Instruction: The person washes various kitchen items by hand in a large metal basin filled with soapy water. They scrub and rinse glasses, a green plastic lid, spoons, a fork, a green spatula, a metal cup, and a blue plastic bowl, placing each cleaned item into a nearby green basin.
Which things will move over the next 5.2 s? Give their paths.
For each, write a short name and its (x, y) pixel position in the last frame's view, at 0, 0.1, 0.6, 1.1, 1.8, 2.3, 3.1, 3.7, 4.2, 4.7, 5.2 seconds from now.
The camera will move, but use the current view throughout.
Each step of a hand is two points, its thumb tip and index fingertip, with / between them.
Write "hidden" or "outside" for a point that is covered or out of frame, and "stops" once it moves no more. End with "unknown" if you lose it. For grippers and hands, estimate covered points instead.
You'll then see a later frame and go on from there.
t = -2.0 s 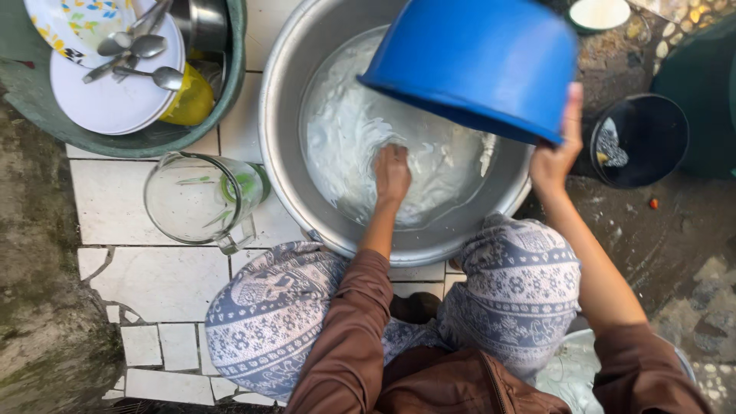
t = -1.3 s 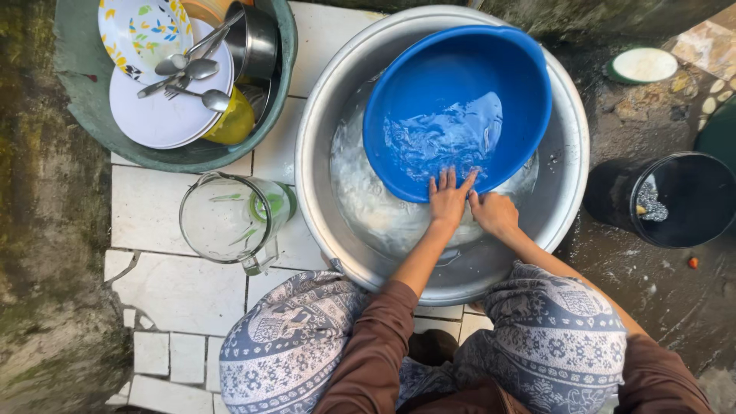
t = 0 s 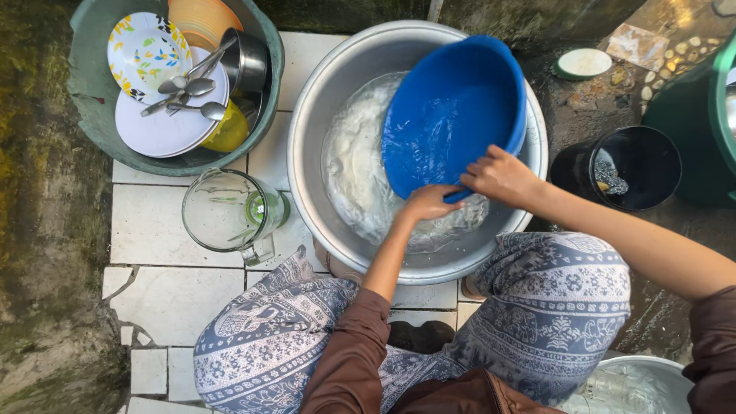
blue plastic bowl: (455, 118) (451, 118) (429, 146) (410, 138) (427, 115) (423, 144) (447, 171) (456, 141) (494, 151) (486, 156) (472, 154)
left hand: (460, 206)/(459, 189) (448, 207)/(451, 184) (419, 193)/(419, 170) (435, 207)/(436, 200) (409, 176)/(419, 156) (438, 205)/(426, 181) (455, 220)/(446, 196) (374, 180)/(337, 173) (401, 194)/(367, 184) (415, 189)/(394, 176) (402, 190)/(384, 181)
right hand: (479, 189)/(472, 180) (481, 189)/(470, 184) (448, 194)/(428, 168) (473, 193)/(465, 183) (456, 174)/(440, 155) (457, 191)/(437, 173) (470, 210)/(473, 186) (563, 110)/(529, 122) (602, 147)/(560, 142) (581, 153)/(540, 155) (562, 150)/(524, 158)

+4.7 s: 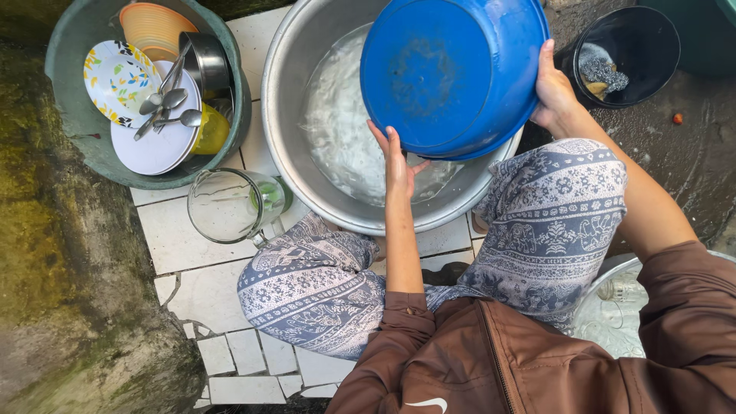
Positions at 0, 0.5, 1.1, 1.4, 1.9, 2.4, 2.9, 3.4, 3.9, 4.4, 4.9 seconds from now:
blue plastic bowl: (453, 74) (442, 75) (460, 59) (619, 12) outside (728, 137) (610, 187) hidden hidden hidden hidden
bunch of metal spoons and forks: (167, 103) (167, 103) (167, 103) (167, 103) (167, 103) (167, 103) (167, 103) (167, 103) (108, 119) (114, 103) (120, 103)
left hand: (387, 127)/(369, 121) (376, 132)/(361, 130) (372, 136)/(364, 119) (384, 130)/(377, 106) (404, 132)/(408, 114) (388, 144)/(392, 130) (288, 61)/(281, 49) (136, 139)/(121, 117) (131, 116)/(122, 102) (130, 100)/(129, 96) (127, 103)/(129, 103)
right hand: (553, 41)/(515, 56) (533, 44)/(500, 65) (536, 52)/(510, 40) (666, 76)/(699, 7) (651, 210)/(672, 192) (606, 186)/(611, 162) (561, 183)/(561, 170) (380, 96)/(367, 97) (310, 136)/(301, 141) (319, 146)/(314, 151) (325, 149)/(322, 154)

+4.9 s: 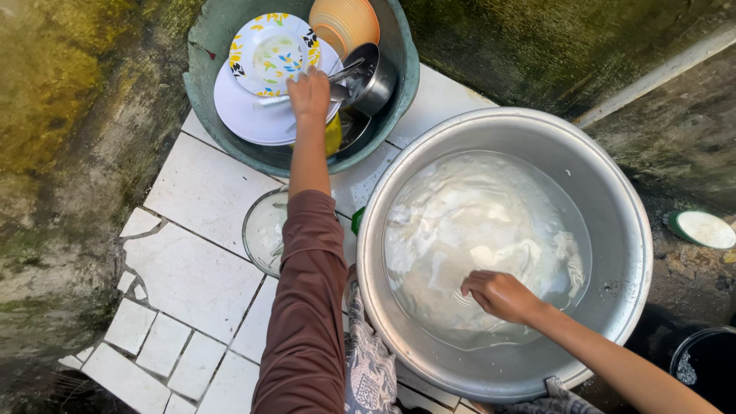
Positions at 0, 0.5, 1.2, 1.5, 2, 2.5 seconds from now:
bunch of metal spoons and forks: (322, 86) (392, 132) (468, 258) (472, 256) (470, 259) (483, 257)
left hand: (317, 78)/(316, 77) (385, 142)/(389, 131) (464, 268)/(462, 268) (460, 260)/(447, 273) (469, 265)/(475, 259) (467, 243)/(466, 256)
right hand: (475, 291)/(467, 291) (475, 235)/(471, 214) (520, 245)/(509, 240) (552, 244)/(544, 248) (481, 255)/(482, 255) (515, 253)/(517, 252)

